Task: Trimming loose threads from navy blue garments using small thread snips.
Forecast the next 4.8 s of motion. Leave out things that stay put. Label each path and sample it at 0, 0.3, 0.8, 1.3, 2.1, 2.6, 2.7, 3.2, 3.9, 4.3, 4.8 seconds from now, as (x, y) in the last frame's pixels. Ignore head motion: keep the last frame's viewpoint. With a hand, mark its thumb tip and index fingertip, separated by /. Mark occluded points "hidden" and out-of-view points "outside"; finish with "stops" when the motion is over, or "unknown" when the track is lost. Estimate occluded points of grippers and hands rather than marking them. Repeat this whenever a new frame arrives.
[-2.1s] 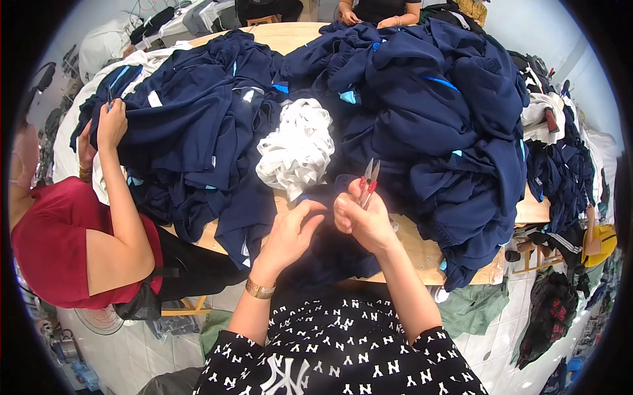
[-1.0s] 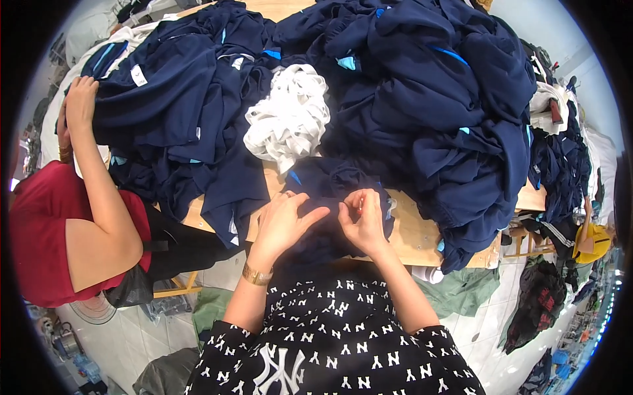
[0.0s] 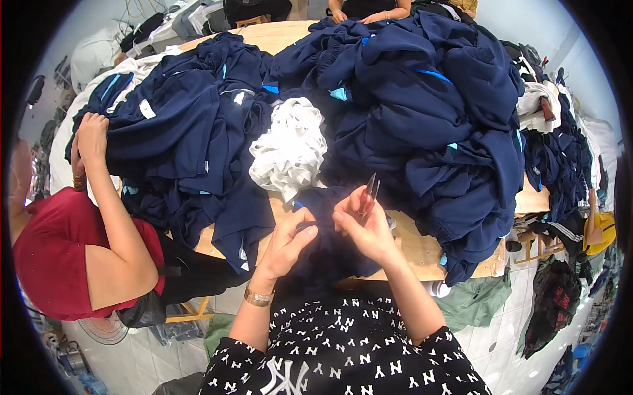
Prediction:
red-handled thread snips: (369, 196) (358, 208) (341, 225) (339, 228) (416, 199) (355, 220) (354, 229) (345, 227) (344, 226) (355, 203) (351, 199)
left hand: (320, 236)/(313, 231) (311, 237)/(311, 231) (306, 238)/(310, 232) (309, 239)/(313, 230) (316, 236)/(317, 230) (320, 233)/(314, 229) (319, 233)/(313, 229) (321, 237)/(319, 231) (322, 238)/(319, 229) (324, 233)/(318, 224) (326, 234)/(318, 223)
right hand: (336, 214)/(355, 211) (354, 210)/(358, 215) (341, 238)/(359, 227) (340, 240)/(355, 228) (390, 198)/(388, 202) (352, 229)/(367, 227) (347, 238)/(366, 232) (342, 239)/(361, 229) (344, 236)/(360, 226) (339, 207)/(350, 206) (330, 220)/(343, 208)

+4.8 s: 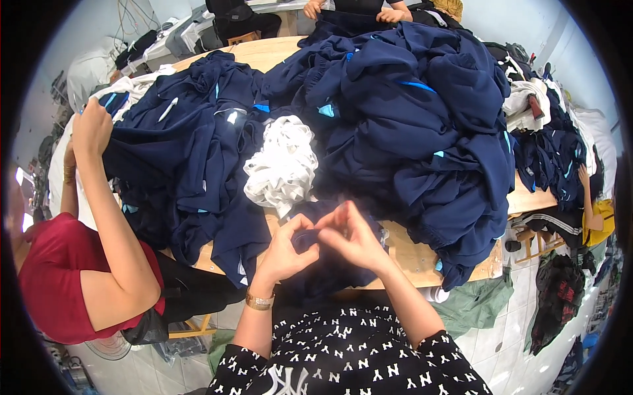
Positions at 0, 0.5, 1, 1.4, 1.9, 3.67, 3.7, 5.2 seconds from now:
red-handled thread snips: (341, 212) (383, 189) (405, 177) (352, 209) (350, 213) (367, 216) (369, 213) (363, 243)
navy blue garment: (331, 255) (330, 240) (336, 239) (324, 238) (330, 236) (326, 240) (326, 240) (340, 232)
left hand: (319, 247)/(311, 236) (293, 232)/(278, 221) (287, 234)/(295, 223) (282, 222)/(291, 213) (299, 227)/(299, 225) (310, 235)/(307, 221) (312, 238)/(308, 220) (346, 245)/(314, 209)
right hand: (323, 233)/(334, 221) (351, 200)/(363, 194) (371, 189)/(386, 183) (324, 226)/(345, 211) (317, 232)/(337, 224) (338, 228)/(349, 228) (340, 227)/(353, 228) (354, 251)/(371, 253)

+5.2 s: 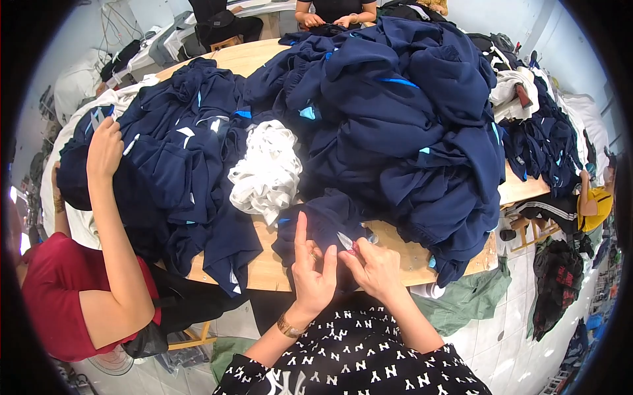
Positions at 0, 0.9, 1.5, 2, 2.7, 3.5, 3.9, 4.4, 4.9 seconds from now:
red-handled thread snips: (351, 246) (351, 247) (369, 235) (360, 252) (395, 225) (354, 249) (353, 249) (372, 218) (347, 197)
left hand: (334, 249)/(298, 215) (333, 250)/(298, 220) (332, 248)/(295, 214) (332, 247)/(308, 215) (335, 243)/(321, 213) (332, 243)/(308, 209) (332, 242)/(307, 209) (320, 233)/(299, 204) (312, 245)/(297, 233)
right hand: (342, 255)/(360, 255) (343, 254)/(360, 256) (351, 244)/(365, 245) (351, 259)/(368, 260) (379, 238)/(376, 240) (344, 254)/(363, 257) (343, 255)/(364, 258) (343, 235)/(356, 228) (319, 212)/(335, 213)

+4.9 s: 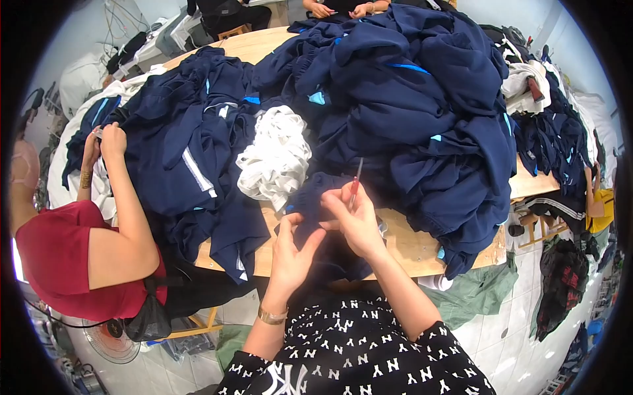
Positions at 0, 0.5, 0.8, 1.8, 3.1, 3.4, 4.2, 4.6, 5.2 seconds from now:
red-handled thread snips: (356, 184) (341, 246) (324, 277) (354, 206) (336, 197) (329, 197) (305, 217) (302, 219) (301, 214)
left hand: (319, 232)/(305, 220) (297, 214)/(304, 214) (311, 215)/(313, 233) (314, 227)/(319, 225) (300, 230)/(300, 226) (287, 223)/(284, 220) (270, 221)/(273, 230) (275, 221)/(277, 229) (277, 222)/(279, 229)
right hand: (328, 198)/(344, 200) (342, 250)/(346, 239) (333, 269)/(333, 265) (332, 217)/(346, 217) (318, 226)/(330, 212) (313, 224)/(321, 211) (301, 224)/(320, 221) (301, 228)/(319, 215) (308, 221)/(316, 206)

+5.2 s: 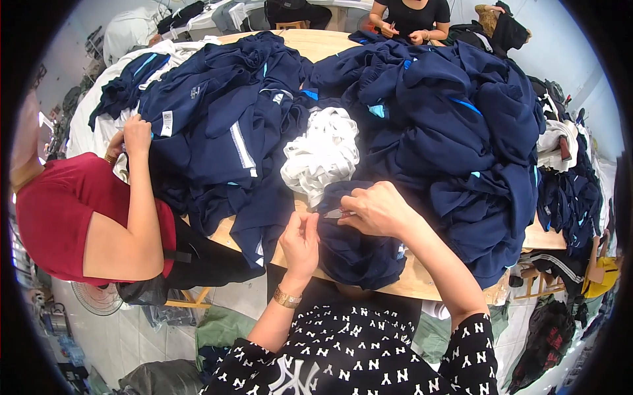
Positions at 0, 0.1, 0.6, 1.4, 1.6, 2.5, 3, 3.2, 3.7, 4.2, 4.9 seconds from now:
red-handled thread snips: (340, 213) (341, 213) (337, 218) (344, 209) (364, 211) (389, 218) (376, 210) (394, 199) (404, 209) (373, 224) (392, 217)
left hand: (316, 215)/(314, 223) (314, 214)/(314, 222) (316, 212)/(315, 219) (303, 208)/(312, 217) (295, 208)/(307, 214) (355, 243)/(353, 236) (352, 245)/(353, 231) (349, 245)/(348, 226) (351, 241)/(352, 224) (353, 243)/(352, 219) (354, 245)/(353, 229)
right hand: (345, 222)/(356, 210) (345, 222)/(356, 210) (342, 226)/(352, 212) (333, 238)/(348, 220) (342, 229)/(355, 223) (360, 238)/(372, 224) (355, 225)/(371, 215) (364, 214)/(379, 209) (383, 228)/(390, 224) (363, 228)/(363, 223) (373, 225)/(376, 233)

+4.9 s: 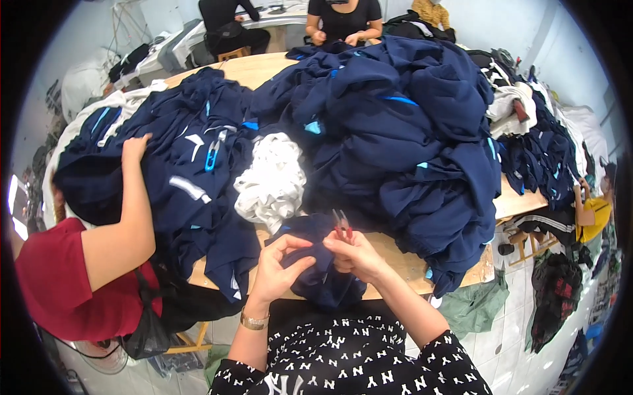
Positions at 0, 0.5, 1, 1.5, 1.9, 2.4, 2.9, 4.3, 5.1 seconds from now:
red-handled thread snips: (343, 227) (319, 247) (328, 230) (345, 219) (333, 248) (346, 239) (340, 244) stops
left hand: (312, 262)/(308, 248) (314, 255)/(307, 249) (313, 263)/(311, 248) (319, 254)/(319, 242) stops
right hand: (326, 240)/(331, 246) (313, 251)/(311, 236) (319, 244)/(336, 252) (332, 231)/(337, 239) (329, 246)/(330, 241) (340, 247)/(358, 243) (339, 255)/(357, 246) (330, 244)/(337, 236) (337, 256)/(355, 247)

